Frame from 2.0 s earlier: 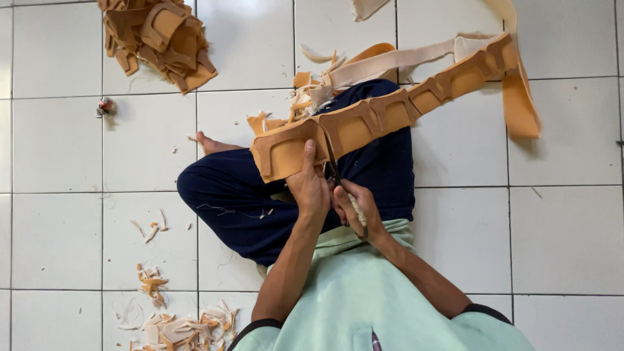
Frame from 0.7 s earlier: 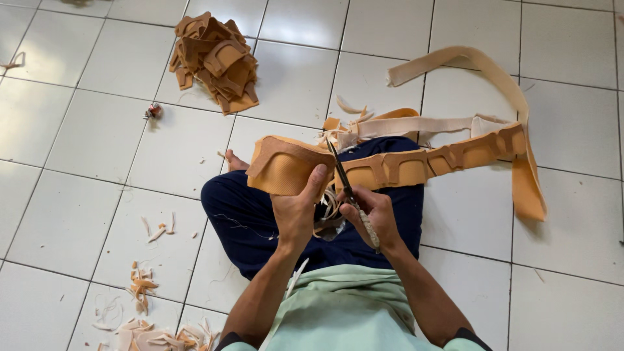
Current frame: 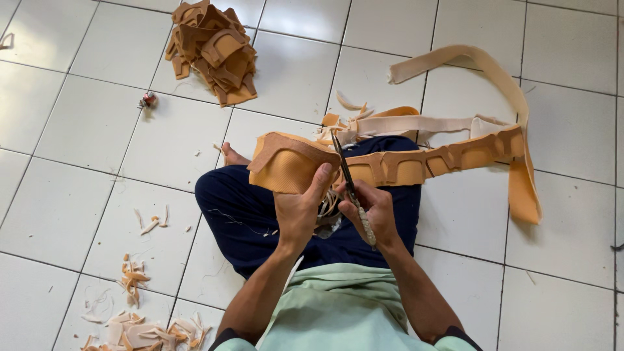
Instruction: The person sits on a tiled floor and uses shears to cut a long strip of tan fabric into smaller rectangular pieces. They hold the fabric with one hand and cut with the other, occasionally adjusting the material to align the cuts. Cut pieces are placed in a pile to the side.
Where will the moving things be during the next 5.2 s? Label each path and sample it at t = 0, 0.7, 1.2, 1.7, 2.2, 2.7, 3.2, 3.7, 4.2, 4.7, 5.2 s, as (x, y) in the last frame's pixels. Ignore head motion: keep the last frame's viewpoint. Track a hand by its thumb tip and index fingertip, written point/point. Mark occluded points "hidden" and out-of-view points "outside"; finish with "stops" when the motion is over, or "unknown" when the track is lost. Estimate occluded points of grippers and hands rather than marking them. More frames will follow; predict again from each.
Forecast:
metal shears with wrapped handle: (351, 189) (354, 195) (355, 195) (357, 202) (343, 207) (360, 203) (353, 189) (354, 190) (351, 193) (354, 200) (334, 215)
tan fabric piece with white backing: (293, 166) (287, 149) (285, 149) (282, 148) (279, 156) (284, 164) (298, 180) (297, 179) (305, 188) (282, 178) (276, 174)
left hand: (327, 167)/(323, 158) (320, 168)/(318, 156) (319, 168)/(318, 158) (315, 170)/(313, 161) (300, 164)/(295, 153) (304, 173)/(299, 166) (310, 184)/(309, 178) (309, 182)/(307, 175) (318, 190)/(316, 182) (294, 180)/(279, 160) (295, 183)/(282, 166)
right hand: (338, 204)/(341, 194) (350, 212)/(351, 204) (349, 217)/(352, 207) (347, 216)/(358, 213) (363, 218)/(340, 231) (368, 215)/(349, 224) (338, 204)/(361, 181) (340, 207)/(361, 185) (339, 213)/(358, 189) (339, 211)/(343, 204) (338, 229)/(332, 231)

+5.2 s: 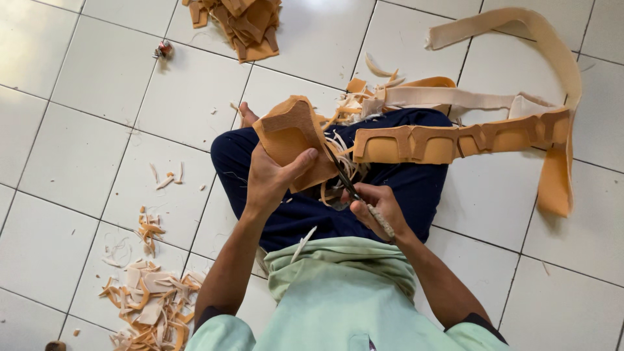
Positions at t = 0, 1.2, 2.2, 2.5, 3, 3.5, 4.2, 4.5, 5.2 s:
metal shears with wrapped handle: (351, 190) (364, 198) (357, 190) (355, 197) (363, 193) (366, 173) (400, 155) (385, 178) (397, 149)
tan fabric piece with white backing: (295, 142) (324, 161) (327, 178) (310, 174) (304, 190) (318, 183) (320, 138) (315, 132) (344, 140)
left hand: (314, 153)/(302, 134) (323, 145)/(321, 127) (328, 159)/(324, 137) (318, 159)/(315, 140) (312, 166)/(314, 150) (326, 152)/(352, 162) (308, 141)/(310, 131) (303, 137)/(306, 128) (349, 162)/(346, 151)
right hand: (354, 205)/(346, 205) (354, 200)/(341, 196) (351, 196)/(344, 200) (361, 210)/(349, 208) (371, 204)/(366, 215) (341, 174)/(361, 155) (376, 161)/(389, 149) (369, 189)/(387, 173) (361, 154)/(374, 147)

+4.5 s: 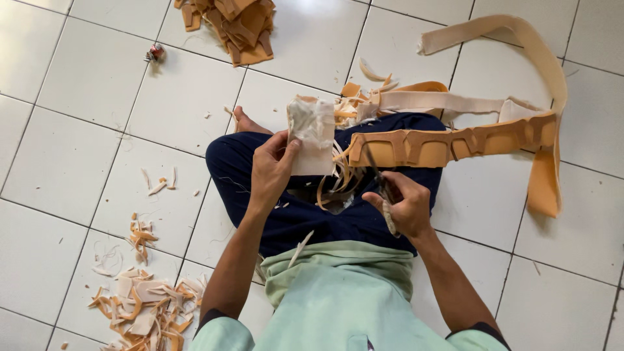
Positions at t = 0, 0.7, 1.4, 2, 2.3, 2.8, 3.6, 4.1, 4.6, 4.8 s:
metal shears with wrapped handle: (380, 181) (392, 153) (348, 196) (350, 196) (347, 196) (352, 191) (406, 143) (375, 184) (359, 184) (387, 176)
tan fabric piece with white backing: (311, 137) (340, 144) (312, 131) (317, 138) (314, 146) (325, 152) (362, 157) (348, 129) (354, 136) (348, 136)
left hand: (299, 141)/(302, 133) (345, 166)/(342, 156) (317, 141)/(324, 139) (316, 151)/(326, 151) (316, 158)/(324, 158) (324, 170)/(330, 171) (294, 142)/(276, 118) (328, 146)/(324, 126) (330, 152)/(326, 134) (328, 154)/(325, 141)
right hand: (365, 192)/(382, 176) (357, 158)/(369, 151) (366, 204)/(341, 217) (373, 203)/(344, 220) (373, 200)/(335, 215) (382, 193)/(346, 215) (373, 156)/(385, 143) (369, 186)/(364, 182) (373, 192)/(355, 205) (366, 183)/(366, 181)

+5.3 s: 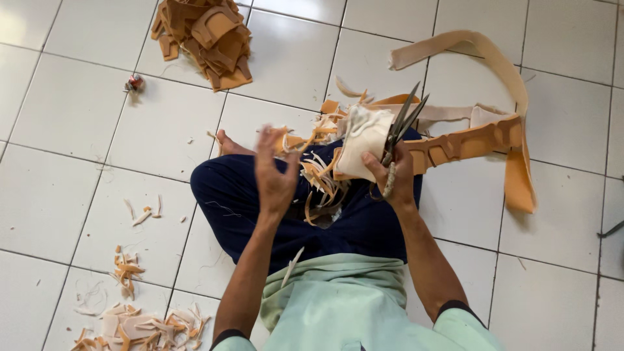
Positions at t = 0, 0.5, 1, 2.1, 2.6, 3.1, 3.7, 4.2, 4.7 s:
metal shears with wrapped handle: (392, 140) (389, 134) (340, 189) (343, 186) (371, 172) (375, 158) (367, 176) (390, 185) (392, 209)
tan fabric piece with white backing: (365, 142) (360, 129) (324, 141) (341, 136) (337, 142) (363, 123) (212, 5) (231, 21) (231, 21)
left hand: (300, 155)/(280, 129) (302, 141)/(311, 141) (292, 135)/(305, 141) (299, 152)/(311, 156) (298, 158)/(306, 160) (310, 164)/(293, 141) (225, 30)/(226, 22) (303, 148)/(307, 153) (372, 161)/(371, 159)
right hand: (363, 155)/(371, 144) (361, 144)/(369, 130) (353, 188)/(336, 199) (354, 194)/(336, 208) (367, 184)/(351, 178) (356, 145)/(368, 134) (350, 183)/(352, 180) (380, 190)/(376, 188) (378, 211)/(378, 207)

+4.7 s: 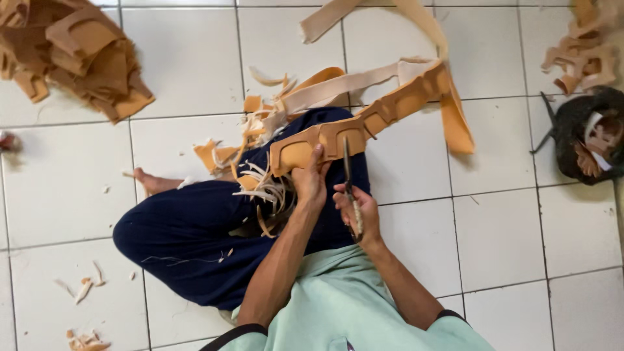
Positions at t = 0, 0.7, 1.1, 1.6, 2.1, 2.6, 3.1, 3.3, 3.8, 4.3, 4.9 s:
metal shears with wrapped handle: (350, 188) (315, 212) (311, 203) (310, 188) (303, 206) (298, 201) (303, 205) (305, 207) (305, 212) (306, 215) (300, 213)
long tan strip with brown patches: (367, 122) (349, 137) (348, 138) (350, 139) (370, 130) stops
tan fabric piece with brown patch: (294, 153) (256, 175) (261, 181) (262, 181) (221, 175) (217, 185) (220, 180) (226, 183) (250, 196) (252, 200) (261, 208)
left hand: (317, 147)/(316, 144) (274, 173)/(269, 166) (279, 178)/(272, 168) (276, 177)/(271, 166) (246, 176)/(243, 164) (242, 188)/(237, 171) (249, 192)/(241, 183) (253, 197)/(246, 188) (261, 194)/(253, 183) (251, 191)/(245, 178) (250, 187)/(246, 170)
right hand: (337, 195)/(336, 189) (313, 221)/(306, 225) (309, 212)/(311, 225) (313, 191)/(310, 209) (313, 210)/(300, 219) (295, 215)/(295, 214) (313, 217)/(298, 216) (312, 219)/(299, 219) (304, 223)/(301, 224) stops

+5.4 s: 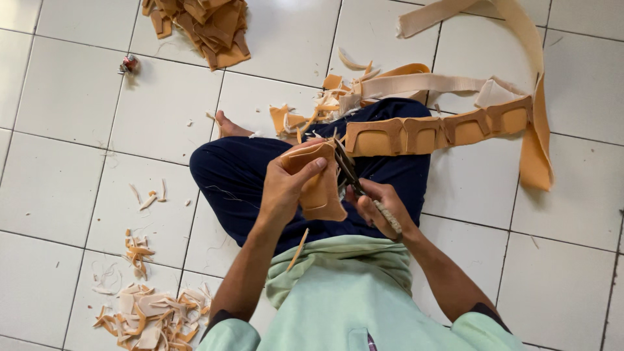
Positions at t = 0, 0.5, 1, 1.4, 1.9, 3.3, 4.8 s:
metal shears with wrapped handle: (357, 186) (367, 183) (368, 171) (406, 179) (393, 195) (348, 171) (358, 182)
long tan strip with brown patches: (441, 132) (441, 132) (441, 132) (441, 132) (432, 130) (390, 130) (413, 125)
tan fabric piece with brown patch: (316, 182) (288, 107) (215, 9) stops
tan fabric piece with brown patch: hidden hidden hidden hidden (356, 122) (307, 146) (292, 137)
left hand: (324, 162)/(323, 143) (271, 86)/(269, 69) (261, 144)/(251, 131) (336, 173)/(336, 164) (373, 123)/(370, 118) (321, 147)/(315, 136) (319, 152)/(315, 141)
right hand: (362, 199)/(351, 201) (370, 188)/(364, 202) (373, 174)/(364, 191) (411, 183)/(393, 190) (396, 200)/(378, 204) (348, 174)/(340, 189) (359, 192)/(347, 196)

